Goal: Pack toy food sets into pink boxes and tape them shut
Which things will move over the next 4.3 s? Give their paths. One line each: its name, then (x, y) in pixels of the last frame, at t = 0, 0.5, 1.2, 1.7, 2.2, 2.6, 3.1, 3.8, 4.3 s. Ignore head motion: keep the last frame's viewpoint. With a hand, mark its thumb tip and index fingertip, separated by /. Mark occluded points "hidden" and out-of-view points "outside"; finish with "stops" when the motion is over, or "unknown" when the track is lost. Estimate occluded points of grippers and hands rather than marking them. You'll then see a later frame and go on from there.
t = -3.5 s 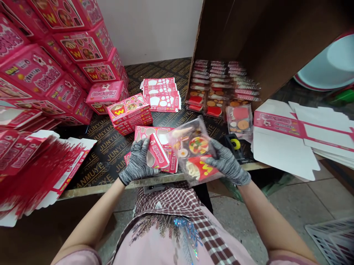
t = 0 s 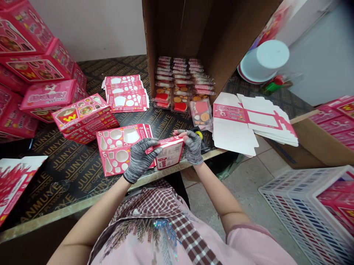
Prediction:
pink windowed toy box: (168, 152) (170, 152) (179, 149) (180, 149) (178, 147) (178, 147) (181, 154) (155, 142) (126, 108)
left hand: (160, 147)/(159, 144) (157, 149)/(159, 151) (169, 148)/(176, 143) (170, 148)/(178, 142) (164, 148)/(175, 136) (170, 150)/(176, 144) (172, 152)/(175, 148) (146, 149)/(144, 135) (81, 120)/(68, 112)
right hand: (182, 136)/(180, 138) (177, 144)/(177, 141) (206, 147)/(206, 147) (210, 150)/(208, 151) (208, 150)/(198, 148) (186, 147)/(174, 150) (179, 158)/(182, 147) (184, 143)/(184, 135) (152, 116)/(153, 110)

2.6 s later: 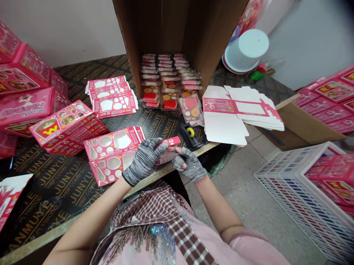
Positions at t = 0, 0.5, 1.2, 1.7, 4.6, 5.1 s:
pink windowed toy box: (168, 149) (172, 155) (144, 146) (111, 115) (48, 124) (48, 124)
pink windowed toy box: (112, 168) (112, 168) (112, 168) (112, 168) (122, 162) (103, 161)
clear toy food tray: (192, 109) (192, 109) (192, 109) (192, 109) (161, 127) (153, 135)
left hand: (161, 152)/(167, 145) (163, 155)/(167, 150) (136, 155)/(133, 140) (62, 133)/(47, 125) (142, 169)/(122, 147) (130, 164)/(105, 142)
right hand: (177, 148)/(166, 152) (172, 158)/(175, 147) (176, 143)/(175, 134) (140, 119)/(141, 112) (176, 130)/(174, 127) (161, 143)/(168, 125)

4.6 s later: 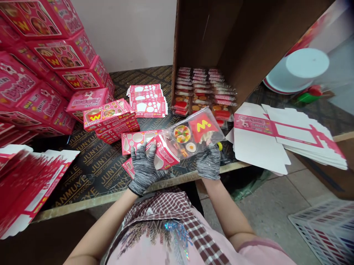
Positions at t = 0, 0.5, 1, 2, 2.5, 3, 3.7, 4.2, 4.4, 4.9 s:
pink windowed toy box: (154, 157) (140, 151) (135, 160) (149, 167) (167, 162) (164, 160) (170, 158) (189, 156) (199, 154) (199, 155)
clear toy food tray: (194, 133) (186, 138) (180, 143) hidden hidden hidden hidden hidden hidden hidden
left hand: (167, 169)/(154, 144) (160, 161)/(144, 136) (153, 170)/(148, 144) (164, 183)/(163, 150) (156, 148)/(161, 145) (162, 144)/(164, 143) (167, 150)/(166, 150) (174, 153)/(184, 145) (178, 156)/(187, 148) (176, 154)/(186, 148)
right hand: (210, 138)/(207, 136) (195, 148)/(202, 132) (188, 153)/(191, 137) (179, 148)/(164, 143) (175, 145)/(172, 141) (180, 138)/(175, 139) (184, 142)/(183, 143) (217, 149)/(216, 145) (230, 156)/(232, 157) (229, 158)/(228, 159)

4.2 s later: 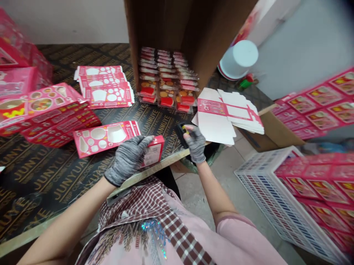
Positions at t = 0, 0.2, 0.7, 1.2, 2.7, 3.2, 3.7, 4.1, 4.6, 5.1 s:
pink windowed toy box: (150, 152) (162, 147) (163, 147) (161, 147) (133, 145) (141, 159) (131, 171) (161, 193) hidden (134, 153)
left hand: (143, 147)/(153, 137) (148, 148)/(157, 139) (147, 147)/(156, 139) (146, 145)/(153, 138) (132, 160)/(129, 147) (127, 161)/(126, 153) (136, 155)/(141, 160) (136, 229)/(158, 183) (127, 176)/(134, 158) (134, 148)/(142, 136)
right hand: (185, 135)/(184, 131) (196, 139)/(198, 140) (196, 141)/(195, 142) (194, 144)/(188, 145) (176, 138)/(179, 129) (191, 140)/(192, 142) (197, 139)/(195, 140) (194, 147)/(195, 150) (194, 148)/(194, 151) (173, 145)/(165, 143)

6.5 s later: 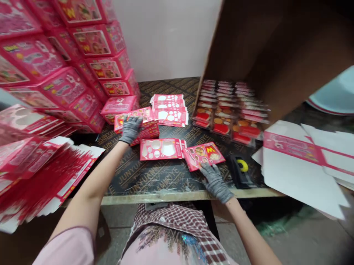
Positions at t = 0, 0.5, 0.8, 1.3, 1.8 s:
pink windowed toy box: (136, 118) (175, 146) (190, 161) (195, 161) (203, 170)
pink windowed toy box: (204, 156) (218, 154) stops
left hand: (146, 122)/(139, 118) (167, 151)/(164, 145) (183, 159)/(176, 143) (187, 155)/(189, 147) (185, 167)/(193, 162)
right hand: (205, 174)/(199, 166) (249, 177)/(251, 179) (247, 176)/(250, 179) (252, 185)/(254, 189) (211, 181)/(198, 172)

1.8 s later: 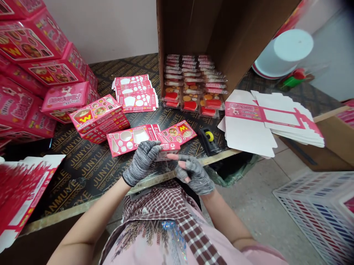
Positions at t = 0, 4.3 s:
pink windowed toy box: (168, 153) (88, 115)
pink windowed toy box: (132, 139) (131, 152)
left hand: (157, 153)/(163, 147) (145, 159)/(151, 149)
right hand: (180, 161)/(169, 156) (184, 114)/(184, 108)

